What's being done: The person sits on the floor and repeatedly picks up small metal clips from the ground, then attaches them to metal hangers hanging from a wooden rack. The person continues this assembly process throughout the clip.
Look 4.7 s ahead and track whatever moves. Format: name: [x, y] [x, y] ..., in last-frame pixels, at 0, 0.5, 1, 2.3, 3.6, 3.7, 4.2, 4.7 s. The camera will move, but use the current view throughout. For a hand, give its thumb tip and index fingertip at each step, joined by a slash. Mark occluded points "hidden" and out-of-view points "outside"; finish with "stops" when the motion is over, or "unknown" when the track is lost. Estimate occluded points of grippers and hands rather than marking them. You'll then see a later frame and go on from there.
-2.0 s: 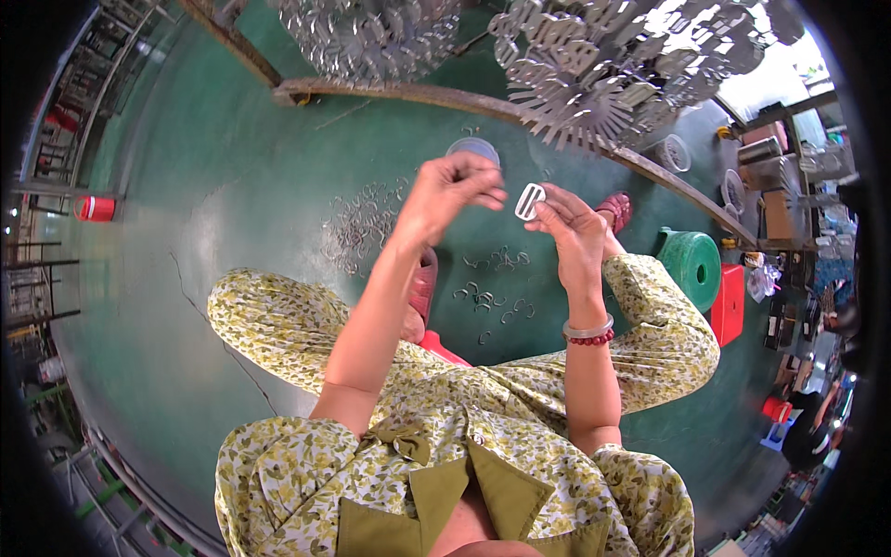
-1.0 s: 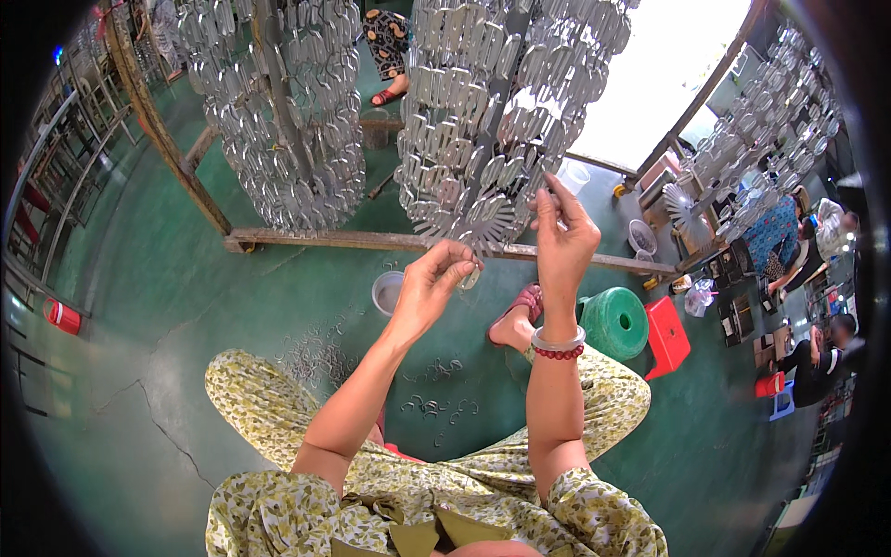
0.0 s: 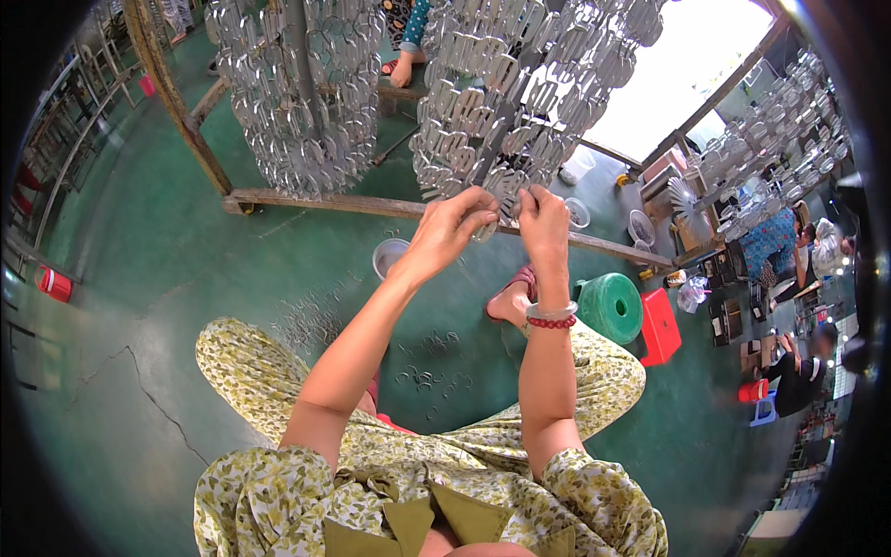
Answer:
spoked metal hanger loaded with buckles: [515, 91] [500, 135] [485, 147] [467, 175] stops
silver slotted metal buckle: [484, 230] [505, 232] [506, 216] hidden hidden hidden hidden hidden
silver metal buckle with dangling clip: hidden hidden hidden hidden [557, 294] [557, 296] [542, 291] [502, 277]
left hand: [492, 215]/[490, 207] [510, 220]/[506, 215] [512, 199]/[511, 192] [507, 191]/[503, 178] [436, 358]/[428, 354] [432, 356]/[427, 351] [428, 348]/[428, 339] [485, 276]/[488, 269]
right hand: [520, 188]/[527, 200] [533, 202]/[541, 215] [509, 218]/[519, 211] [526, 164]/[545, 162] [558, 302]/[562, 294] [558, 304]/[563, 296] [544, 300]/[547, 290] [505, 287]/[512, 275]

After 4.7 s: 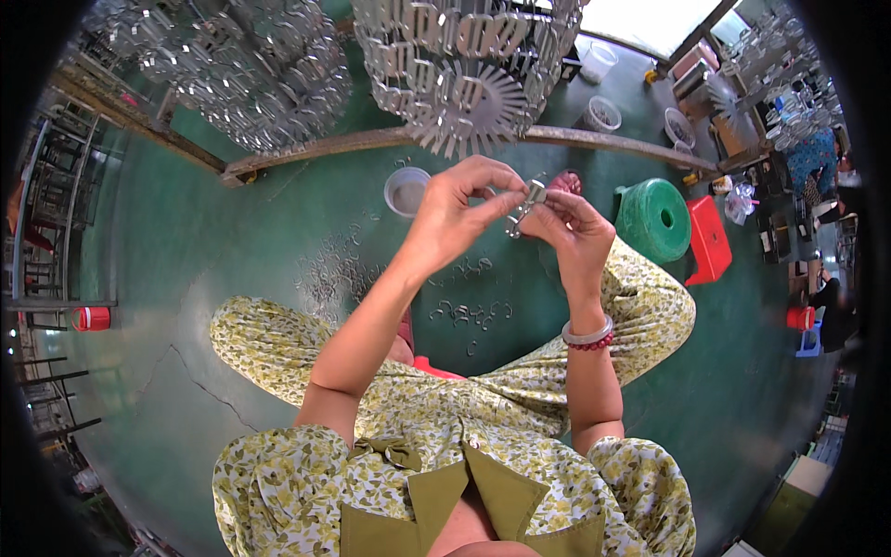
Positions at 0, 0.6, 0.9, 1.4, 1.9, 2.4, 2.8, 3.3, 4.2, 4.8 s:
spoked metal hanger loaded with buckles: [466, 63] [466, 63] [466, 63] outside [472, 53] stops
silver metal buckle with dangling clip: [532, 196] [509, 179] [504, 157] [507, 117] [526, 145] [511, 171] hidden hidden hidden hidden
left hand: [512, 198]/[514, 188] [505, 170]/[506, 158] [503, 148]/[501, 137] [507, 92]/[510, 88] [529, 130]/[527, 123] [534, 103]/[535, 99] [552, 98]/[553, 95] [496, 174]/[495, 161] [460, 253]/[459, 249] [466, 262]/[462, 261]
right hand: [536, 208]/[544, 193] [572, 134]/[568, 119] [539, 29]/[543, 14] [546, 54]/[534, 54] [563, 70]/[538, 53] [530, 154]/[528, 148] [530, 153]/[536, 131] [530, 154]/[532, 142] stops

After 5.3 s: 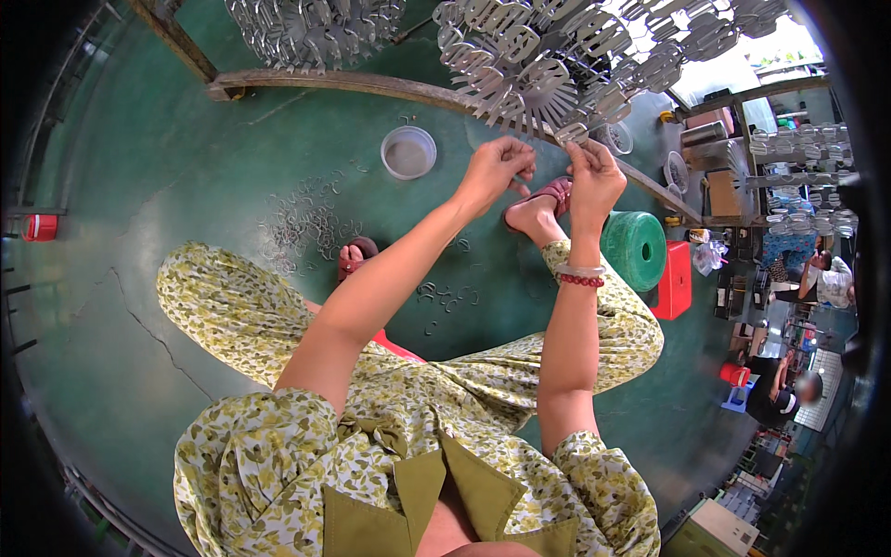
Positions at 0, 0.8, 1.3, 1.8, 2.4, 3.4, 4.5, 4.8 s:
spoked metal hanger loaded with buckles: [578, 49] [578, 49] [578, 49] [622, 3] [620, 14] [610, 33] [609, 32] [623, 24]
silver slotted metal buckle: [572, 134] [574, 147] [563, 132] [581, 119] [590, 131] [578, 134] stops
left hand: [533, 156]/[533, 156] [558, 162]/[558, 163] [529, 113]/[540, 121] [540, 115]/[548, 118] [543, 131]/[550, 131] [539, 137]/[549, 140] stops
right hand: [571, 144]/[576, 140] [567, 157]/[580, 161] [573, 130]/[583, 133] [571, 129]/[582, 131] [579, 140]/[589, 138] [565, 141]/[578, 137] stops

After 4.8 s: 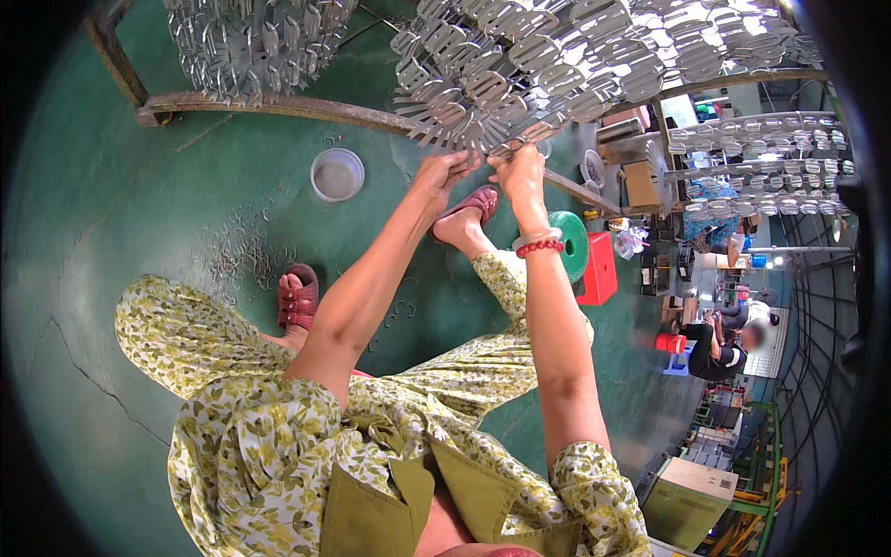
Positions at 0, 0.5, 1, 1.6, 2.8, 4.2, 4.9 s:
spoked metal hanger loaded with buckles: [564, 58] [554, 58] [540, 39] outside [530, 24] [537, 62] [527, 54]
left hand: [464, 153]/[472, 154] [462, 157]/[469, 153] [461, 160]/[459, 144] [447, 153]/[450, 142] [446, 150]/[447, 134] [487, 165]/[496, 183] [479, 155]/[487, 155]
right hand: [492, 159]/[501, 153] [492, 160]/[497, 159] [494, 155]/[493, 160] [483, 146]/[486, 154] [689, 84]/[683, 79] [513, 162]/[504, 158] [504, 131]/[509, 130]

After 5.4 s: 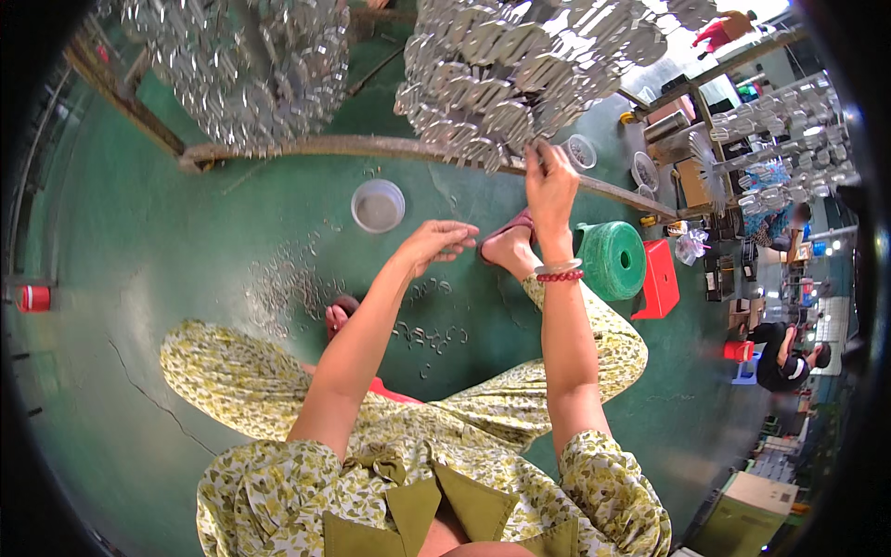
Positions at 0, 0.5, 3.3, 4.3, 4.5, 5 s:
spoked metal hanger loaded with buckles: [522, 70] [517, 18] [663, 47] stops
left hand: [466, 231]/[474, 231] [414, 235]/[419, 234] [244, 447]/[233, 424] [285, 547]/[283, 529] [282, 545]/[283, 531] outside/[363, 555]
right hand: [531, 149]/[535, 143] [511, 142]/[517, 140] [749, 525]/[750, 491] [624, 351]/[603, 339] [627, 320]/[608, 317] [578, 393]/[567, 393]

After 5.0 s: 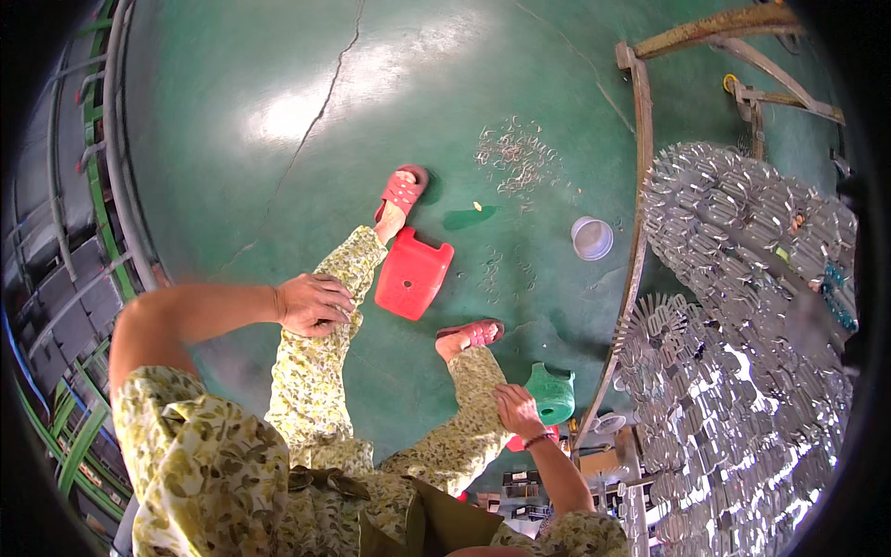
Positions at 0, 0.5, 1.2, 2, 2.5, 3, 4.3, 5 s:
left hand: [329, 327]/[340, 323] [343, 312]/[345, 288] [346, 227]/[344, 217] [496, 143]/[494, 141] [461, 112]/[465, 105] [599, 207]/[606, 205] [612, 333]/[614, 331] [607, 332]/[607, 331]
right hand: [499, 403]/[495, 396] [427, 409]/[456, 402] [432, 384]/[456, 379] [537, 418]/[536, 419] [512, 394]/[513, 394] [589, 373]/[595, 370] [616, 344]/[621, 343] [612, 343]/[614, 343]

